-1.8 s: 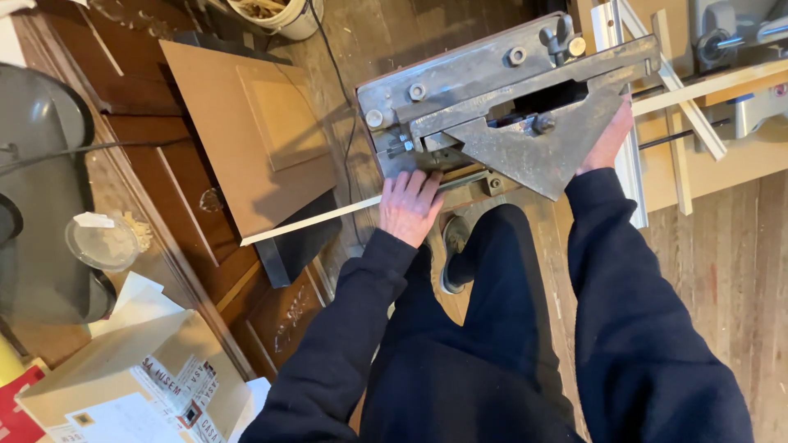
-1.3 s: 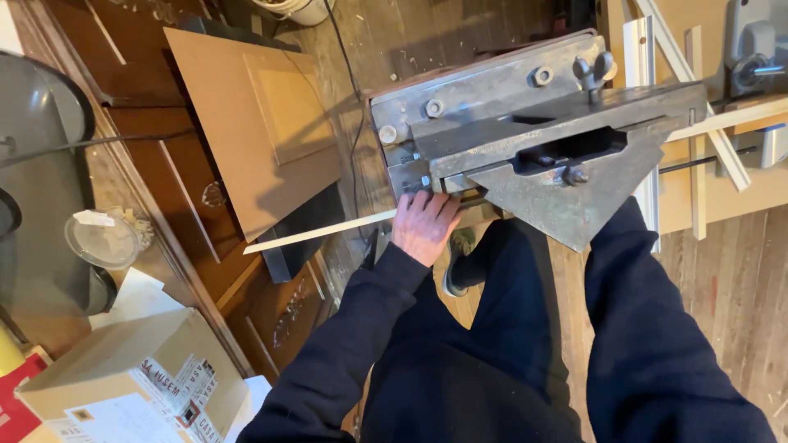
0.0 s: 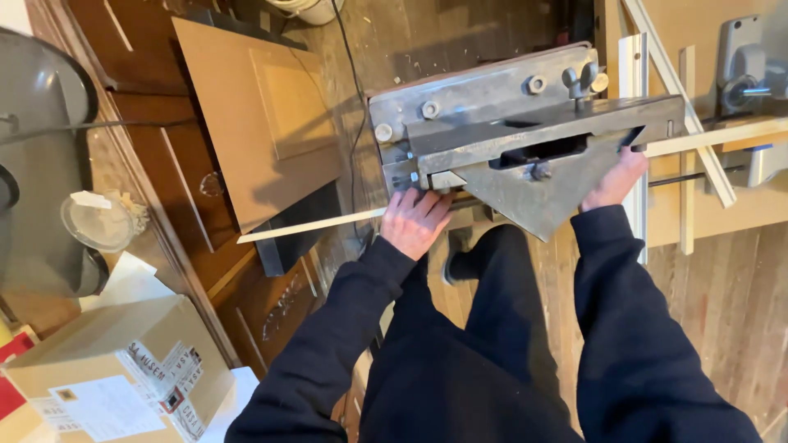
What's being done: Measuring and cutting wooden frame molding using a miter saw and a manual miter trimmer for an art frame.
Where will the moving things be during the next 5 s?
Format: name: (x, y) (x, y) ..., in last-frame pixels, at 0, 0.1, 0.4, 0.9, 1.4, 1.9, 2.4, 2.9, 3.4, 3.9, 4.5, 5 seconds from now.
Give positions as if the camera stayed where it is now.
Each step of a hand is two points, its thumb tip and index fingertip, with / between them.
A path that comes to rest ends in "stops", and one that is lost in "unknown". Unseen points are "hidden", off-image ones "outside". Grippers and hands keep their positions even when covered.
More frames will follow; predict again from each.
green pencil: hidden hidden hidden (615, 138) (614, 134) (613, 129) (764, 201) (725, 191) (771, 367) (697, 352) hidden hidden
short mitered wooden molding piece: (342, 220) (341, 216) (340, 217) (338, 221) (337, 224) (354, 214) (395, 268) (542, 340) (630, 390) (614, 420) outside outside
medium mitered wooden molding piece: (678, 101) (678, 101) (678, 101) (678, 101) (678, 101) (678, 101) (678, 101) (694, 100) outside outside (727, 417) outside
long wooden molding strip: (720, 135) (718, 127) (717, 128) (714, 125) (723, 133) outside outside stops
left hand: (447, 211)/(448, 193) (447, 208)/(450, 185) (446, 210)/(449, 187) (443, 210)/(444, 191) (443, 208)/(446, 187) (450, 208)/(447, 189) (446, 271)/(469, 258) (546, 351)/(547, 326) (665, 360)/(682, 308) (692, 372)/(712, 292) outside (749, 442)/outside
right hand: (615, 137)/(611, 144) (602, 142)/(606, 144) (604, 139)/(608, 140) (613, 135)/(612, 131) (606, 119)/(605, 111) (612, 113)/(607, 110) (727, 182)/(768, 173) (716, 182)/(734, 179) (737, 350)/(743, 333) (678, 338)/(698, 306) outside unknown

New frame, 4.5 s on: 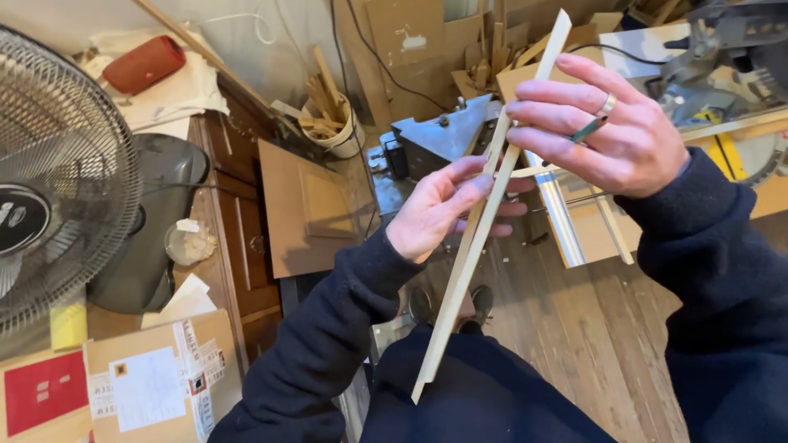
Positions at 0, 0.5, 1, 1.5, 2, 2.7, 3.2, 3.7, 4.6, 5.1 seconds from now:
green pencil: (591, 127) (545, 151) (501, 190) (506, 196) (505, 197) (507, 204) (497, 206) (475, 214) (453, 229) (570, 336)
short mitered wooden molding piece: (474, 221) (494, 146) (455, 209) (457, 216) (462, 221) (461, 224) (459, 214) (457, 208) (406, 214) (505, 272)
medium mitered wooden molding piece: (492, 207) (531, 112) (494, 204) (495, 211) (490, 216) (488, 225) (478, 210) (473, 203) (420, 218) (510, 271)
left hand: (480, 178)/(507, 162) (473, 183)/(479, 141) (443, 239)/(439, 210) (445, 231)/(444, 215) (449, 235)/(449, 220) (450, 242)/(451, 228) (449, 240)/(447, 225) (446, 237)/(445, 226) (458, 277)/(467, 265) (531, 363)/(534, 350)
right hand: (546, 139)/(516, 127) (498, 133)/(503, 88) (457, 209)/(457, 179) (461, 213)/(461, 182) (466, 219)/(464, 190) (469, 227)/(471, 198) (455, 216)/(464, 179) (443, 198)/(459, 168) (423, 227)/(432, 178) (542, 335)/(546, 307)

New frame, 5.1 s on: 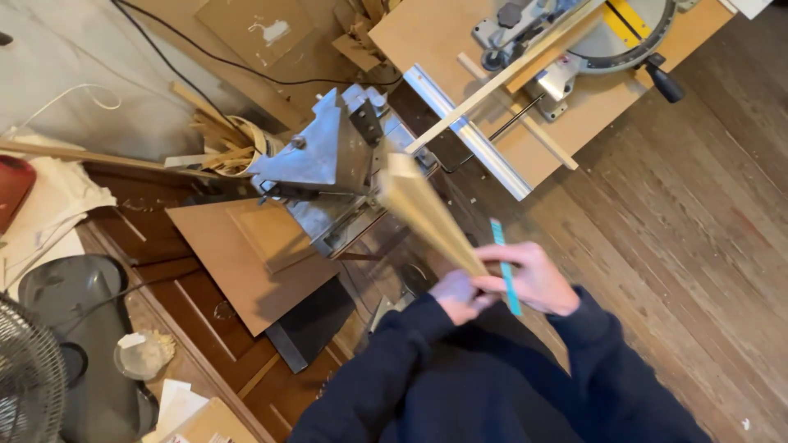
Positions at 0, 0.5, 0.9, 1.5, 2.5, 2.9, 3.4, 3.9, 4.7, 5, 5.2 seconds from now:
green pencil: (505, 267) outside outside (773, 180) (542, 80) (528, 71) (537, 61) (570, 83) (718, 252) (725, 252) (732, 243)
short mitered wooden molding piece: (428, 230) (591, 232) (560, 203) (509, 108) (518, 109) stops
medium mitered wooden molding piece: (441, 219) outside outside (731, 130) (528, 218) (519, 233) (523, 228) (508, 246) (387, 325) (393, 332) (408, 373)
long wooden molding strip: (523, 62) (523, 62) (523, 62) (523, 62) (577, 28) (563, 37) (550, 42) (569, 63) (658, 216) (666, 220) (670, 214)
left hand: (495, 297)/(494, 281) (647, 315)/(632, 300) (607, 250)/(592, 245) (565, 166)/(537, 158) (519, 218)/(520, 209) (516, 230)/(516, 221) (509, 226)/(509, 219) (487, 242)/(494, 230) (473, 320)/(448, 297) (477, 333)/(441, 302) (502, 327)/(471, 305)
right hand: (479, 281)/(472, 250) (756, 228)/(755, 219) (762, 191)/(759, 172) (738, 184)/(730, 165) (537, 94)/(522, 79) (529, 72)/(510, 66) (542, 60)/(512, 55) (576, 83)/(528, 75) (682, 238)/(650, 227) (691, 244)/(656, 229) (691, 232)/(663, 221)

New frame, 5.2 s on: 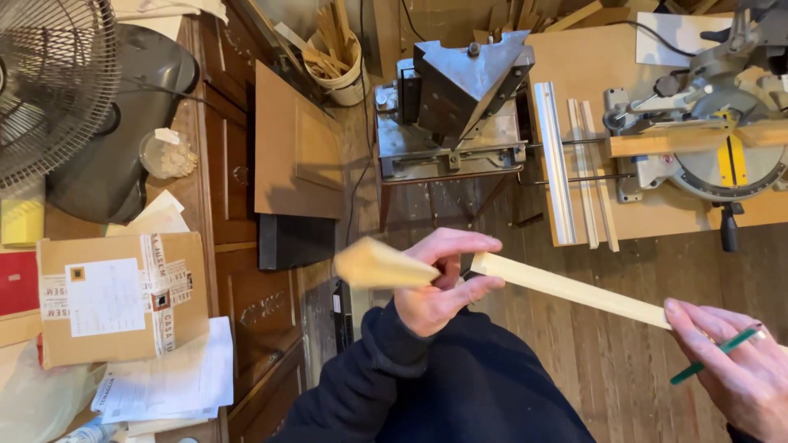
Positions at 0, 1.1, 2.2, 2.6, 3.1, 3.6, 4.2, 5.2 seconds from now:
green pencil: (717, 353) (728, 330) (731, 325) (723, 335) (727, 336) (715, 327) (632, 293) (563, 304)
medium mitered wooden molding piece: (396, 268) (390, 238) (409, 293) (408, 289) (389, 243) (422, 234) (476, 241) (502, 259)
long wooden molding strip: (667, 319) (667, 294) (669, 298) (665, 305) (664, 302) (653, 290) (581, 263) (506, 300)
left hand: (500, 282)/(490, 246) (437, 243)/(459, 236) (482, 272)/(480, 241) (474, 261)/(454, 215) (475, 258)/(454, 219) (433, 233)/(465, 207) (479, 234)/(480, 217) (554, 337)/(559, 325)
right hand: (684, 330)/(673, 301) (691, 301)/(675, 282) (681, 317)/(676, 283) (678, 324)/(669, 288) (679, 322)/(673, 288) (672, 308)/(671, 279) (598, 292)/(598, 254) (544, 293)/(524, 279)

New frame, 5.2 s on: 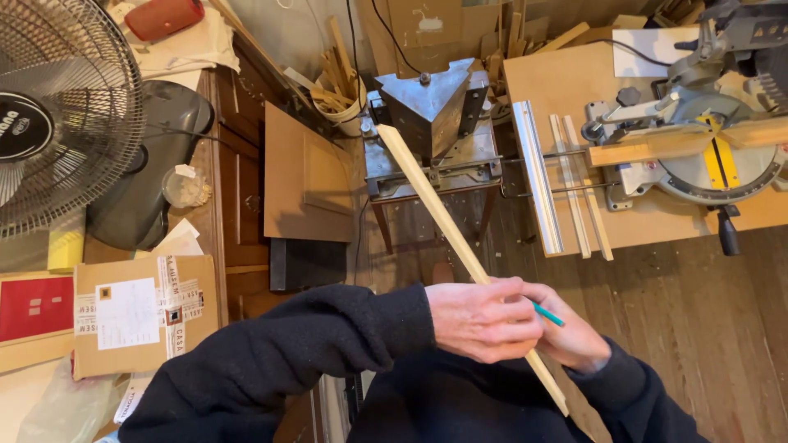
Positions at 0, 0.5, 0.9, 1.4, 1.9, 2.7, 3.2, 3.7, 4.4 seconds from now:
green pencil: (542, 311) (525, 306) (511, 301) (512, 308) (519, 307) (520, 313) (520, 314) (521, 319) (526, 325)
medium mitered wooden molding piece: (474, 268) (473, 271) (458, 266) (452, 243) (473, 239) (450, 223) (439, 226) (433, 243) (430, 248)
long wooden molding strip: (499, 314) (482, 303) (487, 308) (468, 292) (475, 304) (462, 294) (453, 298) stops
left hand: (515, 337)/(518, 325) (511, 348)/(519, 335) (491, 328)/(493, 321) (489, 316)/(488, 304) (396, 218)/(408, 190) (377, 209)/(390, 203) (376, 207)/(386, 179) (373, 210)/(397, 190) (332, 176)/(348, 157)
right hand: (522, 301)/(504, 289) (500, 310)/(485, 283) (498, 299)/(478, 283) (495, 333)/(482, 295) (493, 309)/(488, 297) (487, 314)/(483, 292) (486, 311)/(488, 277) (486, 315)/(487, 284) (492, 322)/(494, 289)

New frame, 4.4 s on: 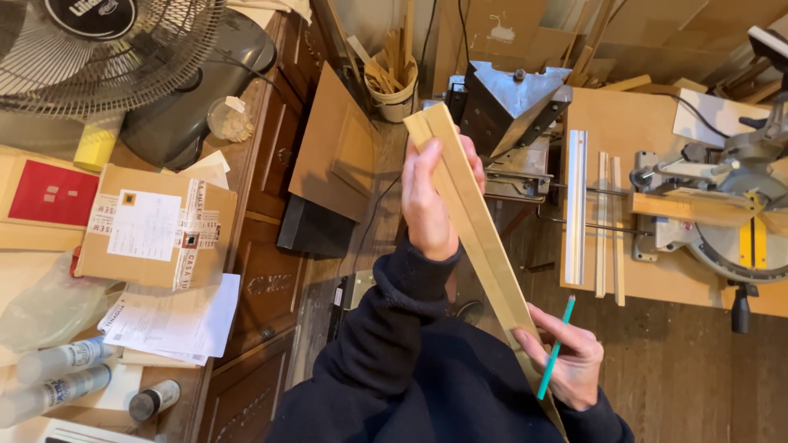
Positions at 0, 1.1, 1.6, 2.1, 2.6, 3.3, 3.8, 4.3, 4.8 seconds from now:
green pencil: (555, 347) (569, 357) (567, 359) (564, 363) (574, 358) (584, 358) (581, 356) (576, 355) (572, 361)
medium mitered wooden molding piece: (490, 244) (504, 249) (503, 249) (476, 253) (476, 256) (487, 255) (481, 260) (478, 262) (475, 256)
long wooden molding strip: (499, 302) (504, 304) (504, 304) (490, 298) (482, 294) (487, 291) (482, 296) (478, 296) (475, 291)
left hand: (430, 142)/(448, 129) (483, 144)/(428, 113) (480, 141)/(435, 112) (444, 170)/(410, 112) (411, 213)/(397, 122) (402, 182)/(410, 133) (402, 205)/(403, 143) (391, 200)/(399, 151) (386, 184)/(398, 141)
right hand: (519, 335)/(530, 304) (534, 339)/(545, 310) (531, 339)/(544, 310) (520, 370)/(527, 336) (514, 362)/(532, 338) (521, 356)/(538, 333) (518, 360)/(535, 336) stops

